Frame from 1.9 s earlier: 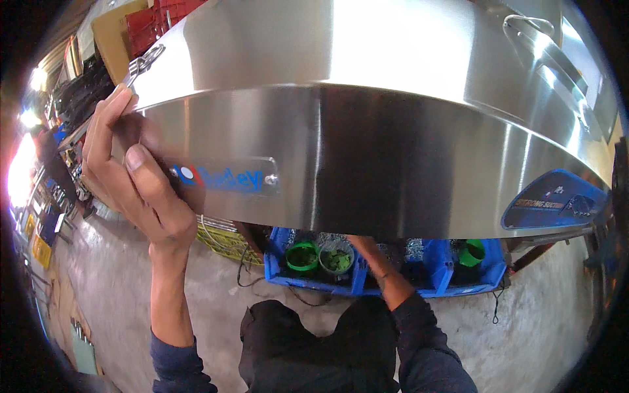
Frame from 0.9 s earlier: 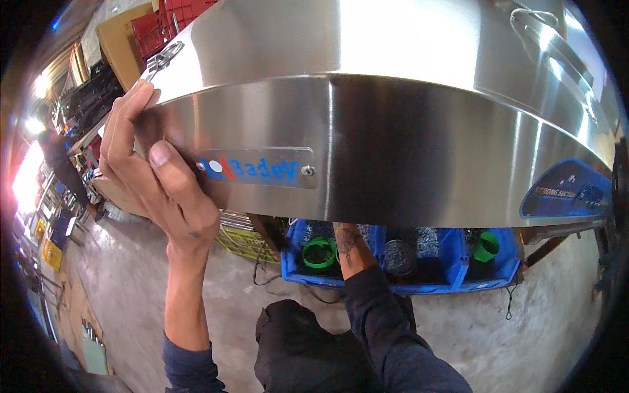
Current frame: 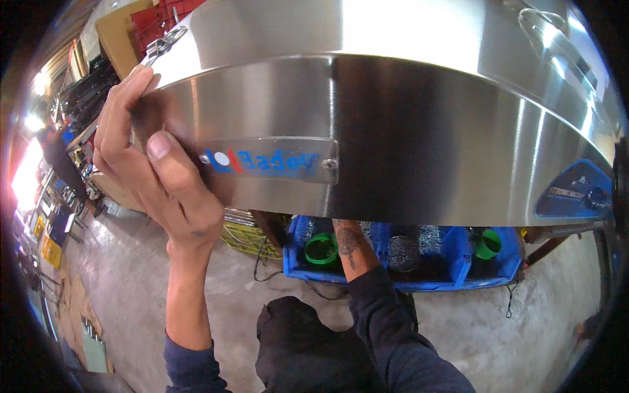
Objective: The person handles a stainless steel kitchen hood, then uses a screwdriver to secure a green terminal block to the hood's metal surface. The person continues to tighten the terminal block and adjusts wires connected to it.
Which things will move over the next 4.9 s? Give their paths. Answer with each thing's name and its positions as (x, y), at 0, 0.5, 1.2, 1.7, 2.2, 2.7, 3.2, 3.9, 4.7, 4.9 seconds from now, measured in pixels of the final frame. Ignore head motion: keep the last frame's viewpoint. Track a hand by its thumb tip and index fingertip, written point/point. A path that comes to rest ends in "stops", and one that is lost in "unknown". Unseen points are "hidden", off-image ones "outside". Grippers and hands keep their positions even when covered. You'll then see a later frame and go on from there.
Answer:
left hand: (160, 136)/(141, 73) (160, 134)/(144, 70) (156, 133)/(145, 72) (150, 131)/(137, 73) (147, 133)/(135, 74) (148, 121)/(138, 67) (146, 126)/(132, 73) (147, 126)/(134, 72) (150, 134)/(134, 73) (151, 132)/(136, 72)

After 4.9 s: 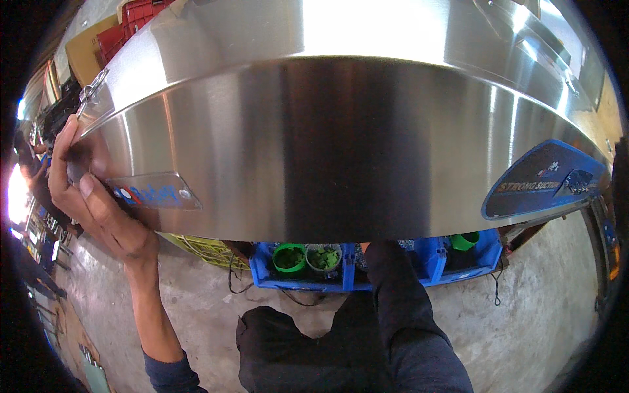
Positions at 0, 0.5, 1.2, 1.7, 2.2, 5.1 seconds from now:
left hand: (81, 179)/(67, 124) (82, 178)/(69, 125) (80, 176)/(68, 123) (69, 211)/(62, 166) (69, 255)/(64, 199) unknown

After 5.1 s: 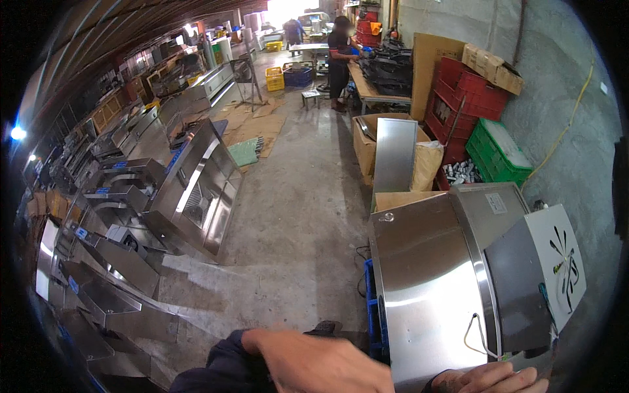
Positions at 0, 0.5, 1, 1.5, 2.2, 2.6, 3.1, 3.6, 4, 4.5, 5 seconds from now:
green terminal block: (505, 353) (505, 353) (505, 353) (505, 353) (505, 353) (497, 355) (496, 343) (499, 335) stops
small black screwdriver: (505, 373) (505, 373) (505, 373) (505, 373) (504, 372) (494, 363) (500, 349) (503, 343) stops
white electrical cable: (470, 339) (470, 339) (470, 339) (470, 339) (465, 327) (477, 341) (474, 331) (479, 325) (486, 329) (483, 329) (482, 325)
left hand: outside outside (334, 330)/(368, 341) (329, 341)/(329, 337) (492, 354)/(499, 347) (491, 353)/(495, 348) (487, 338)/(487, 335) (494, 334)/(495, 327) (497, 332)/(496, 330) (496, 324)/(495, 325) (495, 323)/(494, 322)

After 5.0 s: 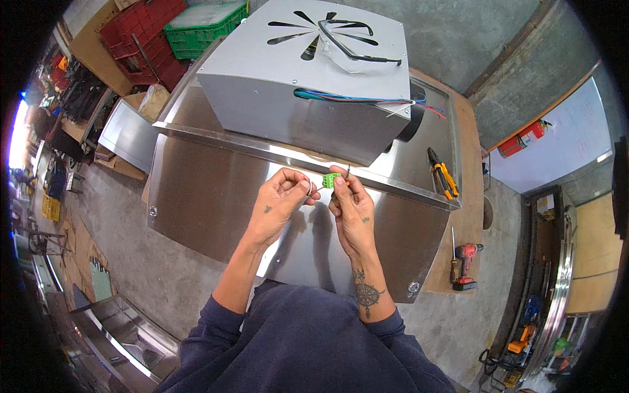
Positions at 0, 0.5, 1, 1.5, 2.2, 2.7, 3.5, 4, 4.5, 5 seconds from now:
left hand: (307, 184)/(307, 181) (316, 185)/(311, 176) (316, 188)/(314, 181) (314, 186)/(309, 178) (309, 191)/(308, 184) (309, 193)/(306, 186) (317, 192)/(310, 180) (324, 186)/(322, 176) (316, 188)/(315, 173) (308, 189)/(309, 173)
right hand: (339, 181)/(331, 170) (342, 176)/(333, 170) (337, 176)/(330, 169) (336, 177)/(329, 169) (331, 178)/(324, 171) (328, 179)/(322, 171) (328, 178)/(326, 170) (334, 173)/(333, 166) (325, 171)/(324, 164) (307, 177)/(309, 169)

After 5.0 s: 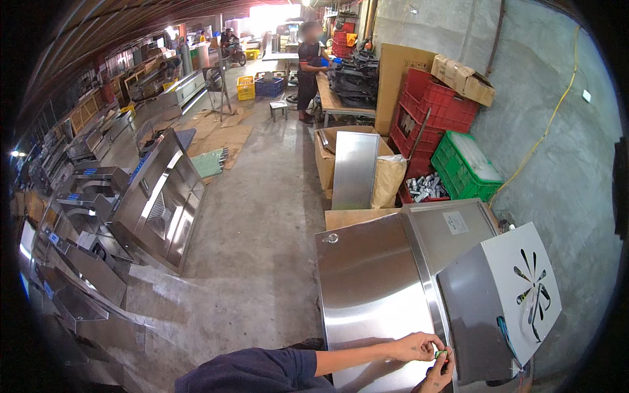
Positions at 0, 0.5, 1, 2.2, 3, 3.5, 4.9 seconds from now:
left hand: (433, 357)/(442, 349) (433, 356)/(441, 349) (436, 362)/(445, 356) (437, 370)/(451, 363) (442, 369)/(454, 360) unknown
right hand: (445, 353)/(446, 348) (444, 353)/(444, 348) (445, 359)/(446, 355) (446, 364)/(445, 362) (448, 374)/(443, 366) (445, 374)/(439, 368) (442, 377)/(445, 373)

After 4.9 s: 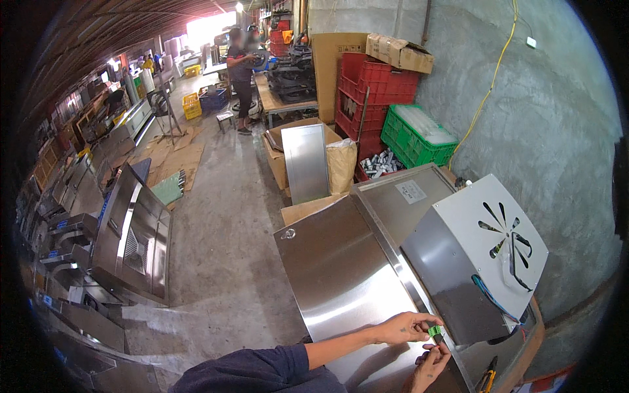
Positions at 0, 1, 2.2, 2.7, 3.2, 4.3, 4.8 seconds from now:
green terminal block: (434, 330) (436, 327) (435, 327) (430, 319) (426, 319) (435, 328) (437, 327)
small black screwdriver: (426, 354) (432, 346) (437, 353) (432, 341) (426, 338) (434, 348) (435, 346)
white electrical cable: hidden hidden hidden (416, 317) hidden (391, 319) (392, 318)
left hand: (429, 338)/(442, 323) (430, 336)/(444, 320) (427, 334)/(440, 318) (423, 329)/(434, 312) (420, 328)/(430, 314) (428, 333)/(441, 321) (431, 332)/(444, 320)
right hand: (437, 347)/(439, 342) (439, 346)/(439, 341) (436, 351)/(438, 345) (426, 341)/(435, 337) (419, 346)/(428, 338) (434, 344)/(439, 340) (437, 344)/(442, 339)

